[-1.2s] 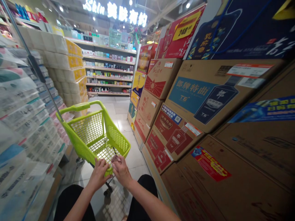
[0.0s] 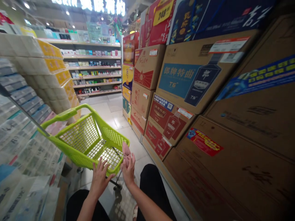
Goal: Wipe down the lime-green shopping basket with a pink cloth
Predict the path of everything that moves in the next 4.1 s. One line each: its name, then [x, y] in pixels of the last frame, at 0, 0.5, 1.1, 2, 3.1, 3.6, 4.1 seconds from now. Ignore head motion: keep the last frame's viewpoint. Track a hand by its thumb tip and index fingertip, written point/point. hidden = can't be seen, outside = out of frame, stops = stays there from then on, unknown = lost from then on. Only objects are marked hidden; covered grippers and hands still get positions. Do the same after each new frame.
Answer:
lime-green shopping basket cart: [90, 141] [95, 141] [95, 140] stops
pink cloth: [126, 151] [127, 166] [128, 160] [129, 158] [130, 152] [128, 159] [127, 163]
left hand: [111, 172]/[111, 165] [115, 172]/[115, 165] [114, 172]/[113, 169] [114, 172]/[111, 171] stops
right hand: [127, 160]/[128, 155] [125, 165]/[124, 163] [125, 159]/[126, 155] [131, 158]/[131, 154] [129, 158]/[130, 152] [127, 162]/[128, 157] [125, 165]/[126, 161]

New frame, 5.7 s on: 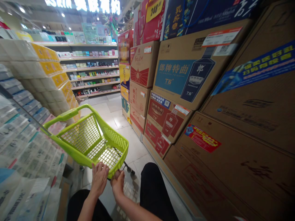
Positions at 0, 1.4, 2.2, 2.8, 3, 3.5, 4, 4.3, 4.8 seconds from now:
lime-green shopping basket cart: [90, 142] [89, 143] [96, 142] [98, 146] [97, 149] [95, 153] [97, 153] [96, 152] [95, 146]
pink cloth: [117, 175] [129, 141] [137, 143] [135, 148] [142, 145] [134, 150] [130, 153] [128, 150] [127, 146]
left hand: [107, 169]/[109, 170] [112, 170]/[112, 163] [105, 151]/[104, 148] [115, 152]/[113, 152] [115, 155]/[113, 154] [113, 161]/[114, 157] [114, 163]/[115, 157] [115, 159]/[115, 154] [114, 154]/[113, 150]
right hand: [115, 176]/[118, 171] [127, 148]/[124, 149] [136, 151]/[131, 149] [134, 154]/[129, 149] [137, 150]/[135, 151] [131, 154]/[129, 153] [129, 154]/[127, 155] [125, 158]/[121, 154] [124, 154]/[120, 148]

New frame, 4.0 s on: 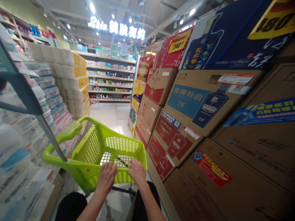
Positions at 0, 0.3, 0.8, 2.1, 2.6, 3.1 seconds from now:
lime-green shopping basket cart: [101, 155] [100, 153] [101, 148] [98, 143] [96, 139] [95, 139]
pink cloth: [132, 163] [131, 160] [131, 156] [131, 148] [126, 141] [119, 142]
left hand: [116, 169]/[117, 164] [117, 166]/[117, 161] [116, 161]/[116, 156] [114, 155]/[114, 148] [111, 149]/[111, 143] [111, 148]/[111, 142]
right hand: [131, 165]/[129, 165] [126, 167]/[124, 162] [126, 164]/[123, 156] [128, 148]/[127, 146] [124, 142]/[122, 140] [117, 144]/[115, 143]

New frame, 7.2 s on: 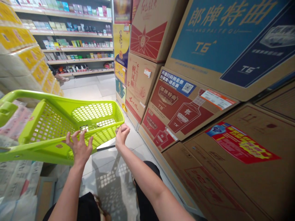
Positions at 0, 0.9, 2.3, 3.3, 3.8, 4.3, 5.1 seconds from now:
lime-green shopping basket cart: [67, 127] [66, 126] hidden [72, 121] [71, 122] [72, 123] [73, 125]
pink cloth: hidden [117, 131] [105, 128] [91, 128] [92, 136] [95, 131] [100, 123]
left hand: [92, 137]/[87, 131] [83, 137]/[79, 130] unknown

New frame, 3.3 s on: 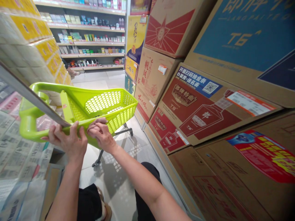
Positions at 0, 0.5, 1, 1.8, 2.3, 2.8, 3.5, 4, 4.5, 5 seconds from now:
lime-green shopping basket cart: [83, 114] [81, 115] [82, 116] [84, 118] [82, 117] [80, 117] [82, 120] [84, 124] [92, 125] [84, 131]
pink cloth: [100, 123] [101, 131] [103, 126] [109, 119] [93, 131] [89, 141] [79, 123] [102, 138] [110, 136] [124, 131]
left hand: [83, 131]/[80, 124] [81, 133]/[80, 129] [80, 134]/[79, 130] [69, 147]/[70, 130] unknown
right hand: [98, 136]/[92, 131] [102, 135]/[96, 132] [105, 131]/[99, 124] [106, 129]/[100, 118] [89, 146]/[79, 144] [83, 156]/[78, 153] [84, 140]/[69, 131] [96, 143]/[83, 139] [106, 139]/[93, 136] [120, 137]/[103, 131]

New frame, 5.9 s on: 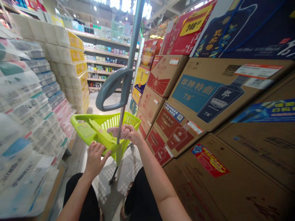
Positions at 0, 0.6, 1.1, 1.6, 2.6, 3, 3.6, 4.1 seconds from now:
lime-green shopping basket cart: [107, 131] [106, 129] [103, 129] [98, 129] [97, 127] [98, 127] [98, 127] [99, 132]
pink cloth: [118, 131] [124, 126] [127, 134] [119, 148] [115, 141] [115, 145] [119, 137] [127, 134]
left hand: [109, 151]/[107, 153] [110, 147]/[108, 147] [118, 149]/[116, 146] [111, 150]/[109, 148] [107, 147]/[104, 144] [110, 148]/[108, 145] [106, 148]/[103, 142] [123, 153]/[119, 147]
right hand: [126, 134]/[126, 130] [121, 131]/[118, 128] [127, 141]/[121, 137] [121, 150]/[118, 147] [113, 148]/[112, 143] [115, 148]/[112, 144] [121, 143]/[115, 136] [126, 137]/[120, 136]

